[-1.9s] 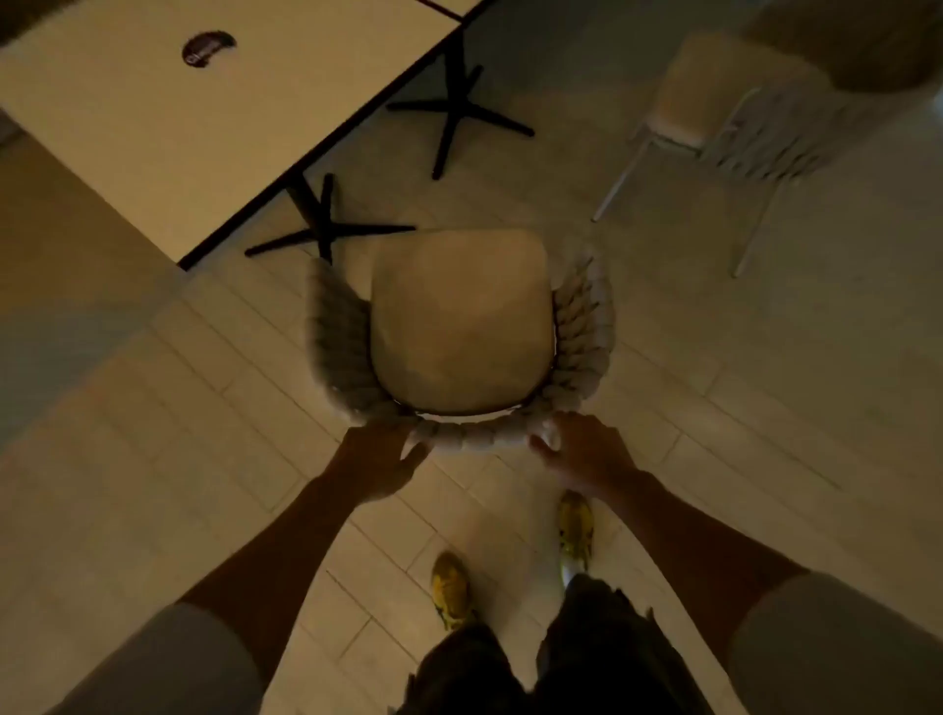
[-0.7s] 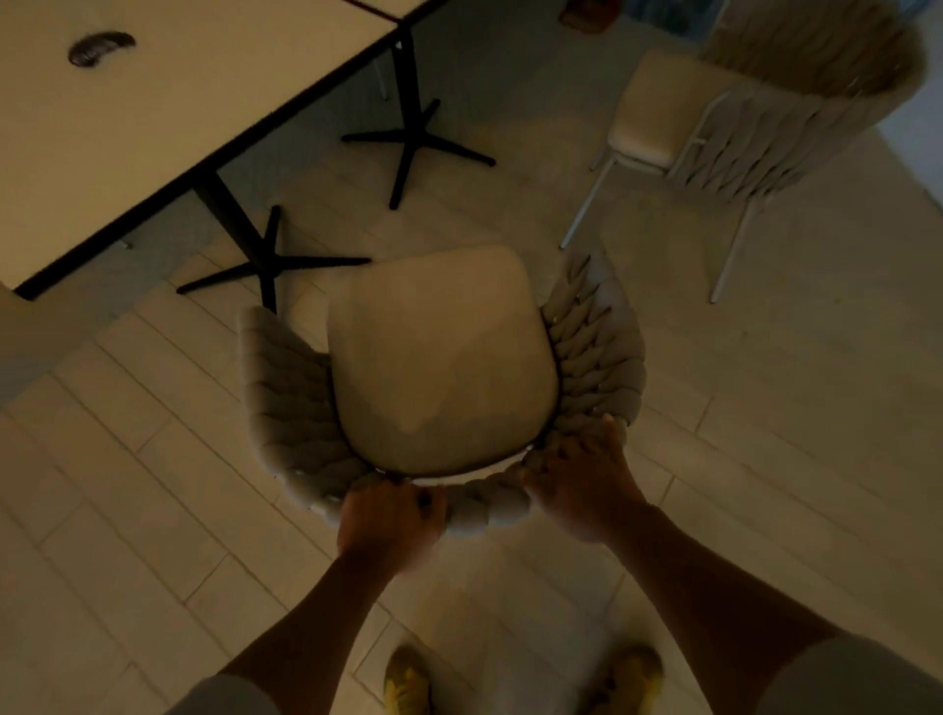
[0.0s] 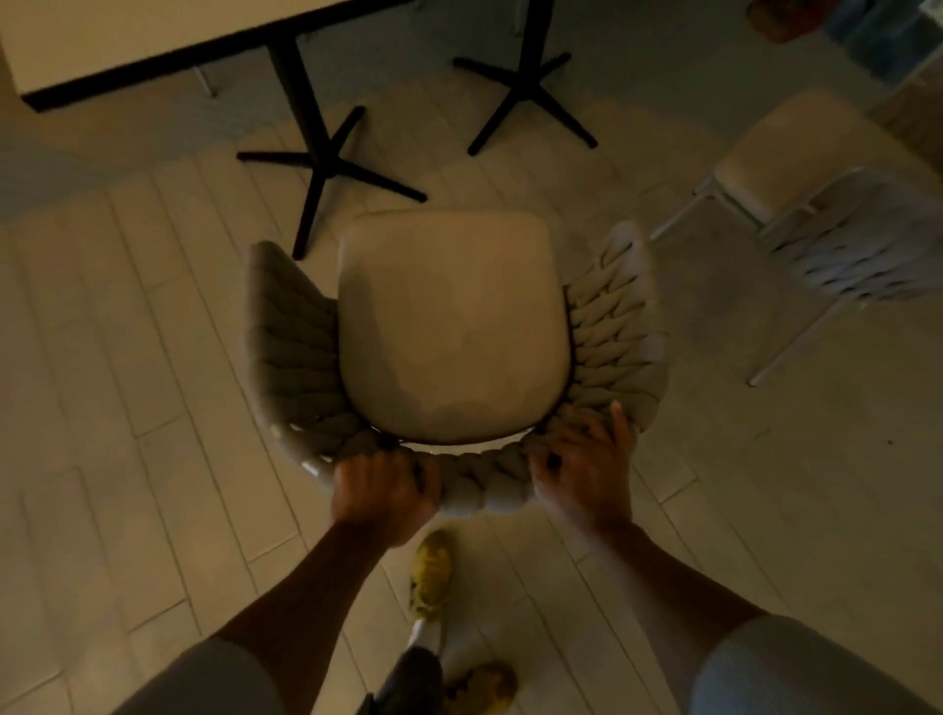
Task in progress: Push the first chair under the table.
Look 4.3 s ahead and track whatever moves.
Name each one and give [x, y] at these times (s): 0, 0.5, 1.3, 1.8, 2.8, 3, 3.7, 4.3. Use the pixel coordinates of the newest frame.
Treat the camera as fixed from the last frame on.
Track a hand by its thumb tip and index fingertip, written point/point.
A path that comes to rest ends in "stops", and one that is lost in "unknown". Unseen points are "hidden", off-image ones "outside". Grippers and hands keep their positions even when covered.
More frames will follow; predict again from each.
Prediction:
beige woven-back chair: [455, 351] [479, 317] [490, 339] [479, 322] [451, 286] [444, 276] [431, 253] [420, 222]
left hand: [435, 482]/[415, 471] [499, 453]/[481, 447] [548, 458]/[531, 474] [520, 429]/[508, 448] [507, 374]/[481, 377] [494, 352]/[467, 362] [461, 332]/[427, 318] [447, 272]/[418, 262]
right hand: [539, 453]/[540, 462] [594, 401]/[601, 415] [626, 386]/[641, 402] [617, 364]/[627, 382] [569, 312]/[588, 328] [551, 307]/[573, 315] [546, 292]/[552, 266] [532, 238]/[535, 216]

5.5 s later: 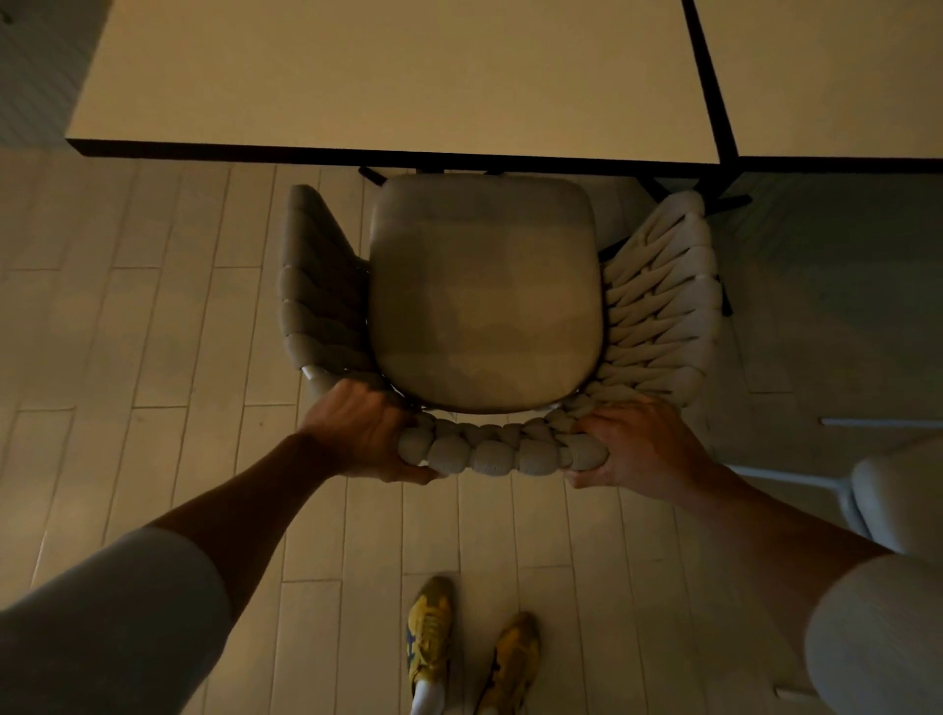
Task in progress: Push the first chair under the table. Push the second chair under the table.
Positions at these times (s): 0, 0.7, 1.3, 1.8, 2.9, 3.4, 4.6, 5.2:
beige woven-back chair: [491, 318] [450, 306] stops
beige woven-back chair: [903, 501] [903, 501] [903, 501] [903, 501] [903, 501] [903, 501] [874, 522] [841, 512]
left hand: [443, 471]/[424, 421] [550, 533]/[543, 383] outside outside outside outside outside outside
right hand: [567, 476]/[580, 442] [657, 580]/[700, 502] outside outside outside outside outside outside

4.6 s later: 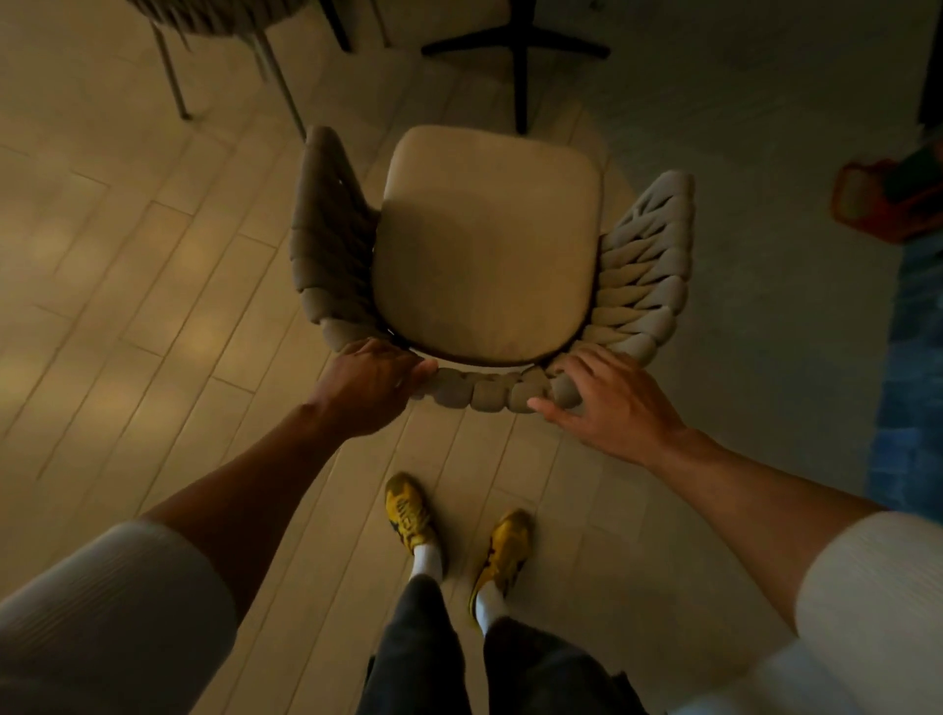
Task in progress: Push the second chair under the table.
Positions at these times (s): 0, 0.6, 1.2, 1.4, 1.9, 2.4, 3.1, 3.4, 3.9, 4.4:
beige woven-back chair: [488, 270] [483, 270] [454, 235] [450, 225] [441, 194] [439, 157] [444, 106] [444, 85] [454, 59] [474, 18]
left hand: [435, 362]/[434, 364] [413, 389]/[423, 356] [366, 336]/[374, 308] [351, 321]/[362, 293] [309, 260]/[334, 242] [317, 205]/[340, 186] [327, 128]/[341, 122] [330, 96]/[342, 93] [345, 68]/[356, 66] [374, 25]/[390, 22]
right hand: [535, 399]/[561, 374] [519, 418]/[530, 381] [465, 351]/[465, 325] [451, 339]/[452, 313] [445, 301]/[440, 279] [454, 244]/[448, 224] [449, 164]/[444, 153] [452, 153]/[442, 132] [464, 115]/[453, 100] [491, 57]/[484, 46]

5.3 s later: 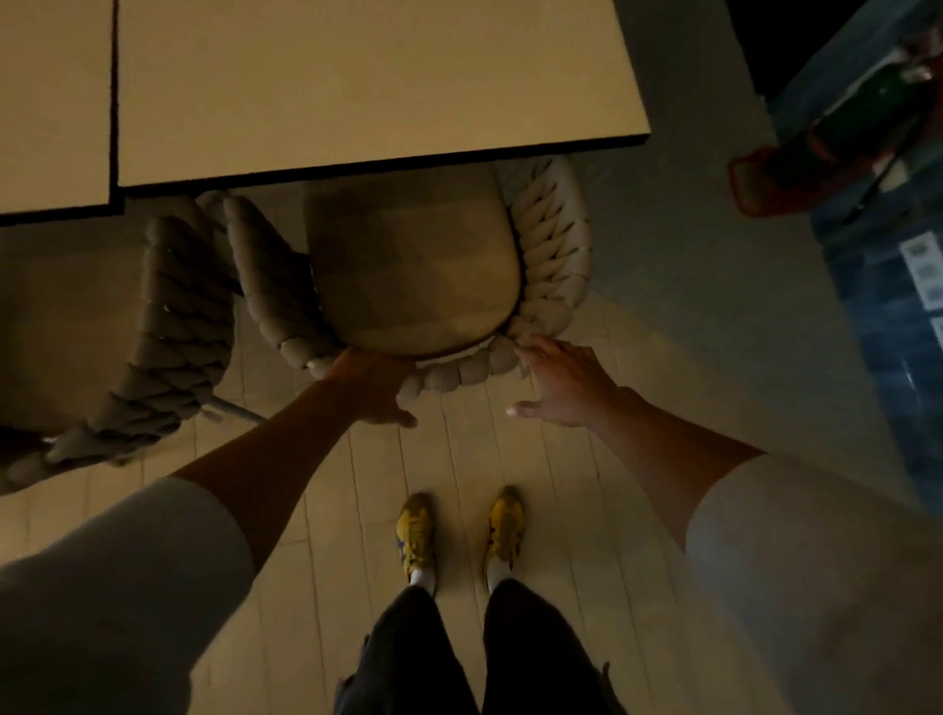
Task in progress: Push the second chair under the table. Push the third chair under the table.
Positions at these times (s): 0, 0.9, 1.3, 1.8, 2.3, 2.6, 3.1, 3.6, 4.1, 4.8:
left hand: [419, 425]/[412, 372] [704, 386]/[714, 310] [934, 311]/[922, 204] outside/[897, 36] outside outside outside outside outside outside
right hand: [506, 410]/[520, 342] [811, 420]/[862, 391] outside outside outside outside outside outside outside outside

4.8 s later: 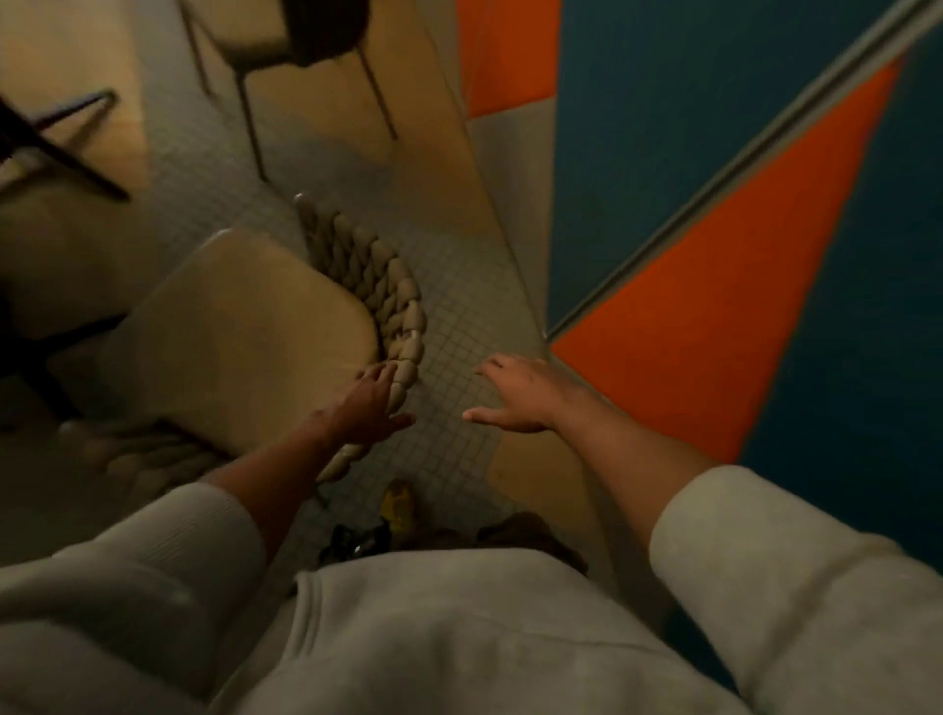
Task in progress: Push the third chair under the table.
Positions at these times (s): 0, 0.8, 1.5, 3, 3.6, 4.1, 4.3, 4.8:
beige woven-back chair: [258, 351] [286, 363] [318, 338] [318, 249] [320, 243] [326, 220] [326, 210] [327, 211]
left hand: [416, 413]/[399, 360] [387, 427]/[358, 432] [395, 421]/[377, 418] [440, 260]/[414, 261] [443, 250]/[412, 260] [447, 191]/[415, 205] [446, 181]/[415, 196] [451, 211]/[427, 218]
right hand: [466, 412]/[482, 367] [409, 389]/[401, 337] [430, 381]/[428, 335] [451, 221]/[420, 202] [442, 199]/[413, 197] [421, 141]/[398, 158] [416, 132]/[400, 135] [432, 137]/[400, 138]

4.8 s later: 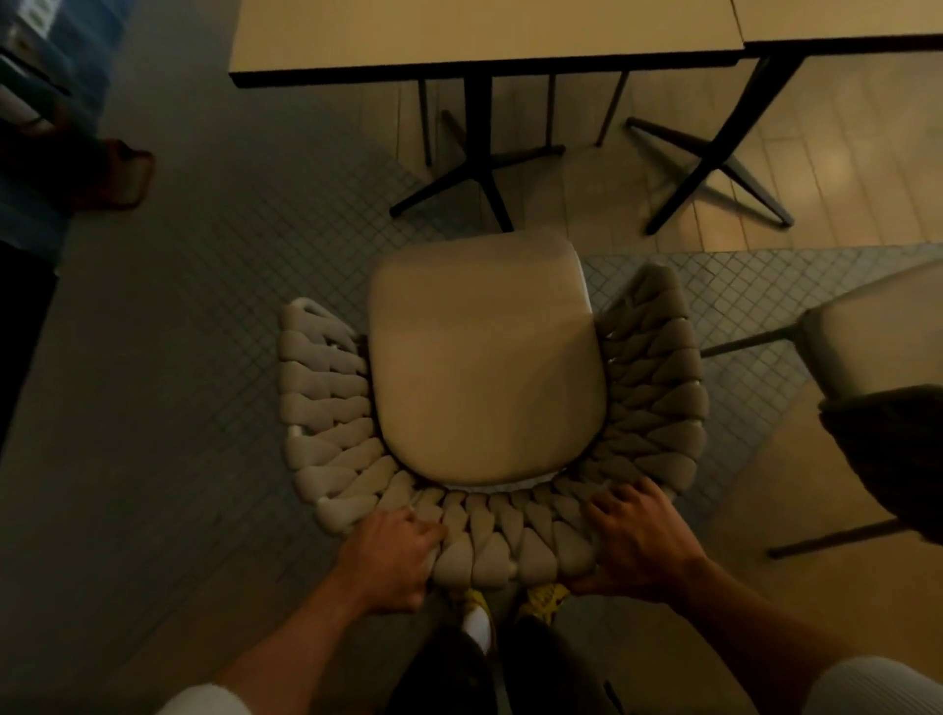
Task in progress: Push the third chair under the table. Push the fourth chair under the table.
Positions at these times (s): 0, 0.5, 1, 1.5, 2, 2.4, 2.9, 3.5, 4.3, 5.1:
beige woven-back chair: [491, 395] [502, 356] [503, 338] [504, 311] [502, 292] [500, 280] [497, 253] [495, 221] [484, 196] [484, 196]
left hand: [423, 592]/[437, 544] [444, 502]/[435, 466] [471, 478]/[445, 434] [478, 424]/[453, 387] [493, 378]/[461, 348] [494, 355]/[466, 327] [487, 319]/[467, 294] [483, 272]/[469, 248] [592, 340]/[607, 265] outside
right hand: [566, 594]/[600, 532] [553, 518]/[576, 456] [558, 480]/[578, 428] [566, 426]/[583, 385] [574, 380]/[579, 338] [571, 357]/[578, 325] [563, 320]/[574, 299] [551, 276]/[569, 258] [673, 391]/[735, 341] outside

